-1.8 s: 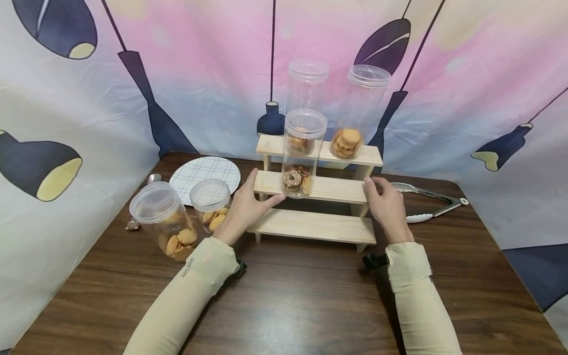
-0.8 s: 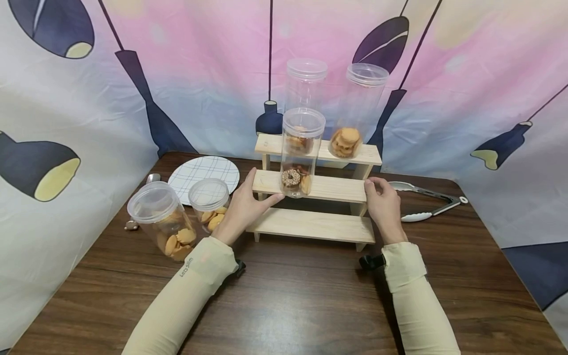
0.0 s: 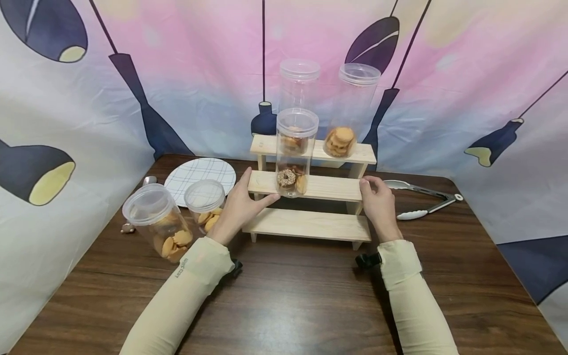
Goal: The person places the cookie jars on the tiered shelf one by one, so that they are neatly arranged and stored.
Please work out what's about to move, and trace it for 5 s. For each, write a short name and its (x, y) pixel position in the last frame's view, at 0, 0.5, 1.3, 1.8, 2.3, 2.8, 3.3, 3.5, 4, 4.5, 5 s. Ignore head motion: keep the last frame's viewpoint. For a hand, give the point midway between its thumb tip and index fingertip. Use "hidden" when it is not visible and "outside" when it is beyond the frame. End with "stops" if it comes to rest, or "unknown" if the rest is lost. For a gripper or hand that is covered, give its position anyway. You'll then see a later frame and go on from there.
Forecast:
left hand: (255, 178) (254, 178) (233, 174) (186, 180) (161, 197) (164, 203) stops

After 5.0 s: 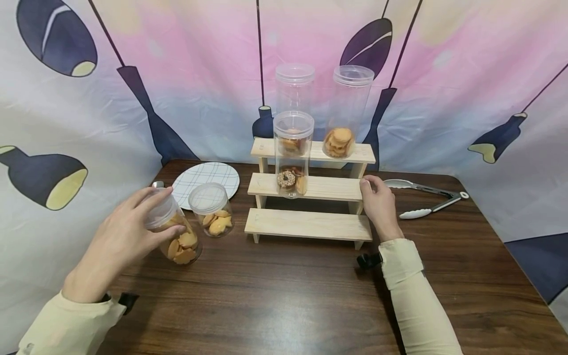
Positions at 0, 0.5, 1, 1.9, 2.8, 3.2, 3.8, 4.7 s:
tall clear cookie jar: (170, 228) (171, 229) (190, 234) (265, 218) (332, 185) (342, 167) (346, 159) (343, 158)
left hand: (170, 209) (171, 209) (189, 214) (271, 197) (345, 174) (356, 154) (363, 143) (363, 135)

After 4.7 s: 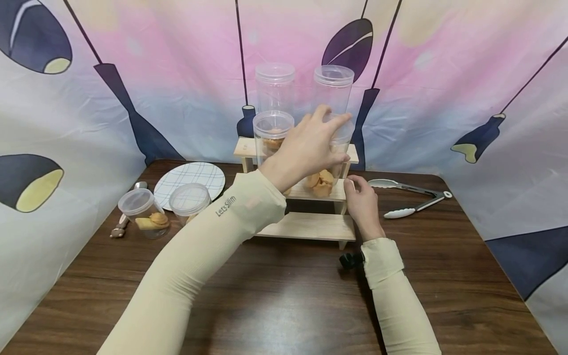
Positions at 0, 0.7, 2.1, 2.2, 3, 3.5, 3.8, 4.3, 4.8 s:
left hand: (343, 135) (341, 131) (345, 128) (348, 127) (226, 125) (183, 165) (190, 183) (193, 198) (194, 197)

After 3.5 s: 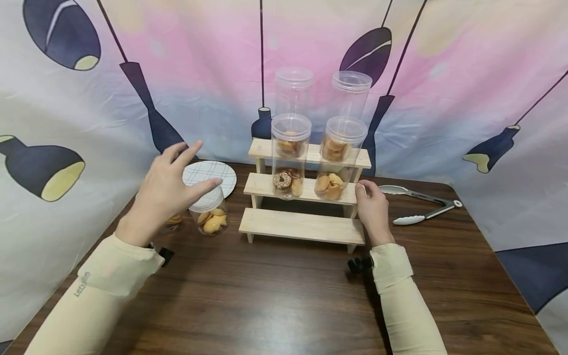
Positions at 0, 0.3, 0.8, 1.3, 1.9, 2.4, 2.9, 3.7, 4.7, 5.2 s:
medium clear cookie jar: (209, 210) (209, 210) (209, 208) (210, 208) (211, 208) (210, 208) (209, 209) (226, 207) (279, 215) (285, 213)
left hand: (202, 163) (206, 180) (208, 195) (209, 194) (208, 196) (208, 196) (205, 195) (226, 196) (281, 209) (289, 208)

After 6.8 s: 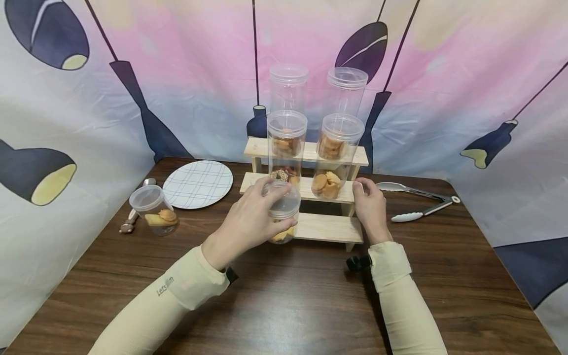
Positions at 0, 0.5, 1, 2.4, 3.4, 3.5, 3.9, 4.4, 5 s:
small clear cookie jar: (154, 210) (154, 210) (154, 210) (158, 210) (160, 210) (160, 210) (161, 212) (175, 223) (207, 241)
left hand: (287, 204) (279, 202) (210, 183) (156, 197) (156, 196) (157, 197) (158, 199) (173, 209) (209, 228)

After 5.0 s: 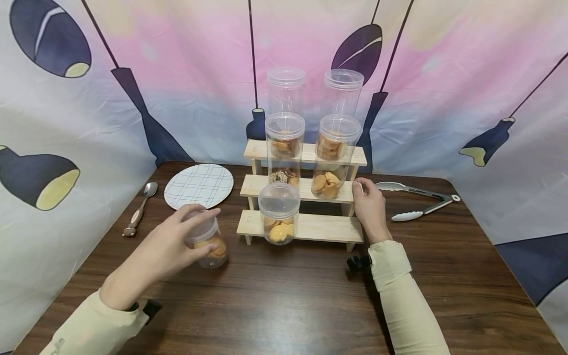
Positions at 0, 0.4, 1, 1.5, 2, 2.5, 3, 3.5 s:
small clear cookie jar: (208, 242) (238, 256) (287, 268) (325, 245) (330, 220) (332, 212) stops
left hand: (210, 229) (242, 249) (296, 270) (333, 253) (339, 219) (342, 209) (340, 203) (339, 201)

